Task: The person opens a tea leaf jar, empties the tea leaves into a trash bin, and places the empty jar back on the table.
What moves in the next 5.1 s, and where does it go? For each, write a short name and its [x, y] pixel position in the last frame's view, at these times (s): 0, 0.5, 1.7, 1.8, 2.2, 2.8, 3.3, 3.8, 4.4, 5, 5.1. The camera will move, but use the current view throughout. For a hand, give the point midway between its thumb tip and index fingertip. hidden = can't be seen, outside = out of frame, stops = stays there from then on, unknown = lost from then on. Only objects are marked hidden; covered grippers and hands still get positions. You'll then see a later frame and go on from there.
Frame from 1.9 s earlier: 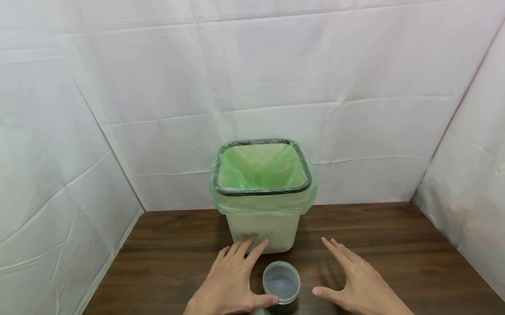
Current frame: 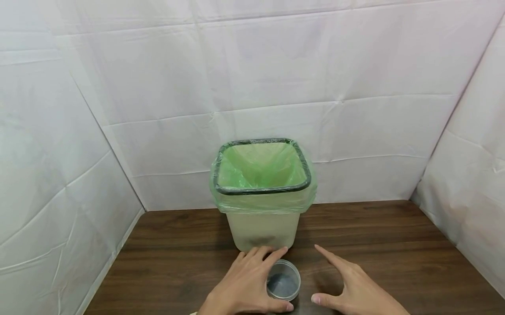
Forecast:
clear jar of tea leaves: [282, 291] [282, 291] [282, 291] [282, 291] [285, 291] [290, 288] [295, 285] [299, 284] stops
right hand: [313, 264] [312, 265] [307, 268] [306, 268] [304, 267] [303, 268] [302, 268] [300, 271] [297, 273] [293, 279] [293, 279]

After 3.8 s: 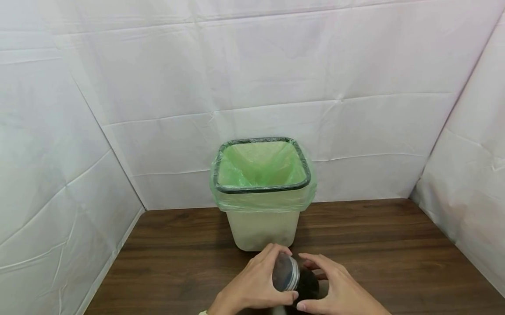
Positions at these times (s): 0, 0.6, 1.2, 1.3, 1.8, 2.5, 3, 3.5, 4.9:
clear jar of tea leaves: [299, 282] [302, 280] [302, 280] [302, 280] [304, 278] [308, 281] [309, 291] [311, 290] [311, 284]
clear round jar lid: [285, 273] [287, 272] [289, 271] [289, 271] [291, 269] [296, 274] [299, 286] [299, 285] [300, 276]
left hand: [296, 268] [298, 265] [301, 266] [301, 267] [303, 260] [312, 266] [322, 283] [316, 277] [314, 263]
right hand: [299, 269] [297, 271] [293, 277] [293, 277] [293, 272] [295, 275] [300, 284] [295, 283] [296, 275]

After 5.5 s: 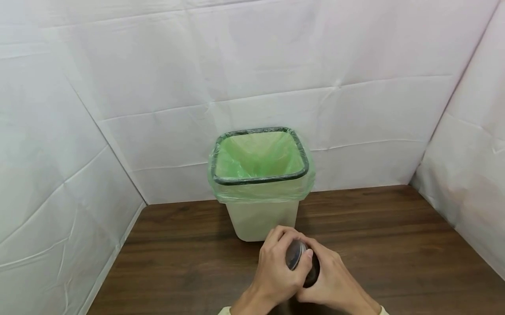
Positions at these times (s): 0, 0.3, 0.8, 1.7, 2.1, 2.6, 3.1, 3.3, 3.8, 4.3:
clear jar of tea leaves: [307, 264] [307, 264] [308, 264] [311, 270] [313, 275] [313, 273] [312, 267] [311, 265] [310, 262] [309, 260]
clear round jar lid: [296, 255] [296, 255] [297, 257] [300, 262] [302, 266] [302, 264] [300, 259] [299, 258] [297, 253] [295, 252]
left hand: [309, 242] [311, 245] [315, 247] [316, 258] [320, 260] [318, 258] [315, 250] [314, 248] [312, 243] [309, 241]
right hand: [296, 257] [296, 257] [297, 258] [301, 266] [304, 270] [302, 269] [300, 265] [298, 262] [296, 256] [296, 255]

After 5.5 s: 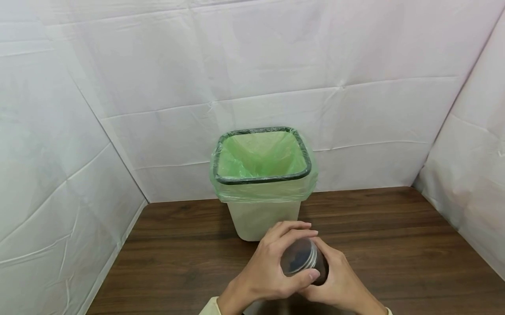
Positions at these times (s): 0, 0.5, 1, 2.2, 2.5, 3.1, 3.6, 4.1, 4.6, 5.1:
clear jar of tea leaves: [312, 264] [313, 270] [315, 275] [315, 271] [314, 267] [315, 266] [315, 265] [316, 268] [317, 274] [316, 282]
clear round jar lid: [299, 257] [300, 261] [304, 266] [303, 262] [302, 259] [302, 257] [301, 258] [302, 258] [304, 261] [306, 267]
left hand: [317, 249] [319, 254] [324, 259] [320, 254] [318, 250] [319, 248] [320, 249] [319, 251] [319, 253] [323, 260]
right hand: [298, 258] [302, 262] [306, 269] [302, 268] [299, 259] [300, 257] [302, 259] [302, 261] [307, 264] [311, 265]

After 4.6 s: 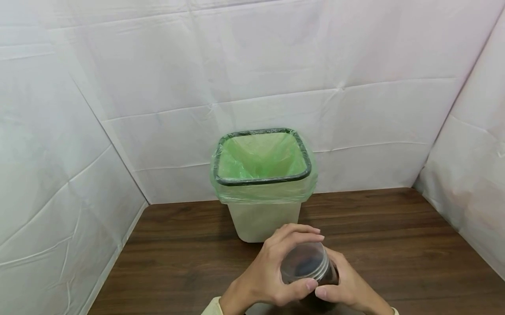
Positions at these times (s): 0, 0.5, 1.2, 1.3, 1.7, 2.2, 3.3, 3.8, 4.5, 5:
clear jar of tea leaves: [317, 275] [316, 283] [317, 285] [317, 284] [317, 278] [316, 269] [313, 262] [313, 261] [316, 276] [316, 279]
clear round jar lid: [304, 262] [306, 268] [307, 270] [307, 269] [306, 265] [303, 260] [299, 252] [298, 252] [304, 261] [306, 262]
left hand: [319, 254] [323, 261] [325, 264] [325, 263] [324, 259] [318, 250] [315, 241] [313, 241] [323, 257] [324, 259]
right hand: [307, 265] [311, 266] [313, 270] [313, 271] [308, 273] [299, 262] [300, 254] [297, 255] [307, 265] [308, 267]

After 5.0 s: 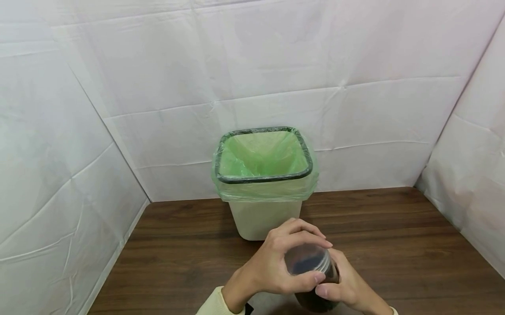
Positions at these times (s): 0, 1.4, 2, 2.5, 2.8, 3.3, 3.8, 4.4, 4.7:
clear jar of tea leaves: [316, 277] [312, 271] [315, 266] [317, 265] [319, 263] [320, 262] [321, 262] [325, 262] [327, 262]
clear round jar lid: [306, 260] [296, 249] [287, 247] [286, 247] [286, 248] [285, 250] [282, 254] [283, 261] [283, 264]
left hand: [324, 257] [308, 236] [301, 235] [298, 237] [297, 238] [294, 242] [292, 248] [291, 254] [289, 258]
right hand: [309, 265] [302, 258] [304, 259] [307, 257] [310, 255] [312, 255] [315, 253] [319, 253] [321, 253]

